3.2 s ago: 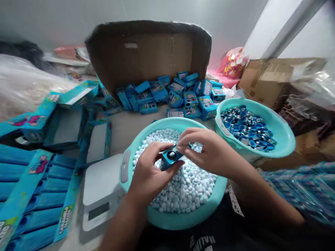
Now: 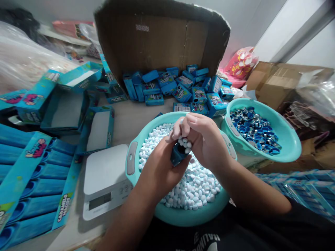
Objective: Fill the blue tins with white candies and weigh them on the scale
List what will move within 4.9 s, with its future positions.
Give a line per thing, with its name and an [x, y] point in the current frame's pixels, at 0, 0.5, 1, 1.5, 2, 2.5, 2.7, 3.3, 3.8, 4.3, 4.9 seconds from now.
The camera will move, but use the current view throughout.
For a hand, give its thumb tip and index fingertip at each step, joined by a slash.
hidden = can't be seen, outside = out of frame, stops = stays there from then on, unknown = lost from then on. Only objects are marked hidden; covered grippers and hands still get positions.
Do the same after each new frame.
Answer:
blue candy tin: [178, 154] [181, 149] [175, 155] [177, 152] [158, 138] [92, 164] [90, 165] stops
left hand: [188, 155]/[188, 142] [187, 154]/[186, 139] [185, 153]/[189, 140] [187, 154]/[188, 143] [163, 147]/[146, 126] [91, 168]/[83, 149] [60, 178]/[61, 152] [65, 187]/[46, 169] [180, 187]/[183, 192] [187, 186]/[186, 191] [147, 186]/[156, 180]
right hand: [186, 115]/[189, 137] [191, 125]/[186, 130] [182, 145]/[177, 150] [189, 144]/[181, 140] [192, 139]/[184, 132] [177, 171]/[173, 156] [180, 164]/[178, 159] [180, 150]/[182, 148] [183, 151]/[183, 148] [184, 150]/[182, 148] [180, 180]/[175, 154]

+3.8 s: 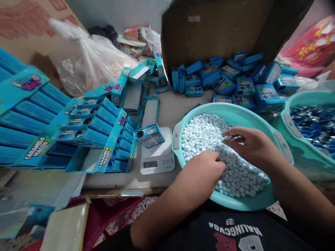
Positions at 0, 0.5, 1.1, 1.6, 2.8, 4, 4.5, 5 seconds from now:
blue candy tin: [150, 136] [150, 136] [150, 136] [151, 126] [214, 141] [216, 141] [218, 138] [210, 127]
handful of white candies: hidden hidden hidden [226, 153] [234, 131] [228, 137] hidden hidden
left hand: [217, 172]/[219, 177] [223, 172]/[221, 177] [191, 159]/[198, 157] [160, 128]/[143, 120] [225, 145]/[220, 136] [229, 146]/[224, 133] [225, 143]/[222, 131] [220, 136]/[204, 122]
right hand: [223, 140]/[222, 138] [224, 140]/[221, 138] [216, 166]/[211, 143] [228, 160]/[224, 158] [240, 138]/[239, 139] [234, 135]/[229, 144] [229, 138]/[224, 130] [228, 155]/[227, 141]

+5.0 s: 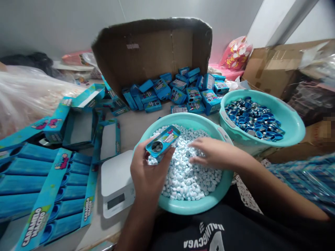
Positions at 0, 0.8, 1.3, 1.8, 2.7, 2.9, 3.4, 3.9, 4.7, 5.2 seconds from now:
blue candy tin: [163, 142] [174, 149] [167, 152] [171, 150] [170, 155] [170, 154] [170, 154] [167, 145] [103, 174] [102, 174]
handful of white candies: hidden [198, 136] [180, 143] [190, 132] [175, 144] [175, 147] [171, 150] hidden hidden hidden
left hand: [172, 148]/[156, 139] [181, 154]/[175, 142] [181, 154]/[175, 145] [181, 154]/[174, 143] [180, 155]/[175, 149] [180, 155]/[175, 146] [179, 155]/[175, 148] [173, 151]/[159, 138] [91, 193]/[82, 165] [32, 211]/[87, 166]
right hand: [189, 161]/[187, 147] [184, 147]/[184, 142] [173, 160]/[170, 149] [167, 141]/[181, 138] [164, 114]/[168, 141] [175, 102]/[168, 135] [188, 82]/[172, 125] [189, 131]/[189, 139] [187, 158]/[188, 158] [185, 144]/[186, 144]

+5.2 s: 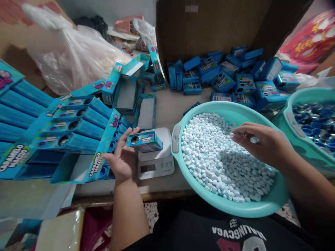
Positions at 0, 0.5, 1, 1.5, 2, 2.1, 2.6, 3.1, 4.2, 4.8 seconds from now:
blue candy tin: [145, 141] [145, 141] [145, 141] [164, 134] [144, 136] [144, 136] [144, 136] [144, 136] [144, 136] [169, 131]
left hand: [98, 152]/[133, 129] [104, 152]/[133, 130] [155, 146]/[140, 136] [169, 146]/[168, 131] [140, 140]/[136, 130] [126, 141]/[135, 129] [101, 144]/[132, 126] [98, 146]/[130, 127] [146, 140]/[137, 130] [176, 142]/[189, 132]
right hand: [232, 137]/[230, 138] [233, 135]/[233, 137] [234, 133]/[233, 135] [238, 132]/[236, 135] [229, 142]/[226, 141] [226, 150]/[223, 144] [227, 154]/[225, 148] [228, 155]/[232, 156] [228, 143]/[228, 145] [230, 135]/[229, 138]

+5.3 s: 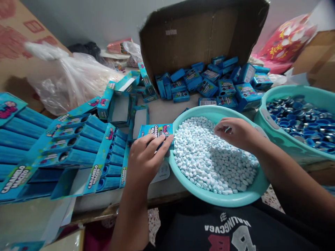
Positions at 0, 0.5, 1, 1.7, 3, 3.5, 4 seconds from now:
blue candy tin: [156, 136] [156, 137] [138, 145] [137, 146] [172, 135] [148, 140] [137, 146]
left hand: [164, 147]/[175, 136] [162, 149]/[174, 141] [141, 150]/[129, 136] [108, 155]/[122, 137] [168, 144]/[184, 141] [150, 147]/[140, 136] [137, 151]/[133, 144]
right hand: [216, 133]/[215, 135] [217, 130]/[217, 131] [212, 152]/[207, 141] [210, 146]/[213, 144] [214, 150]/[214, 148] [214, 150]/[213, 147] [215, 155]/[214, 151]

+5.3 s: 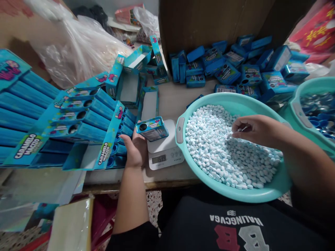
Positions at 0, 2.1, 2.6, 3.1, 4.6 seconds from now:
blue candy tin: [152, 129] [53, 149] [67, 145] [67, 145] hidden
blue candy tin: hidden hidden hidden [177, 68] [202, 102]
left hand: [117, 133]/[149, 120] [80, 141]/[66, 146] [85, 140]/[60, 139] unknown

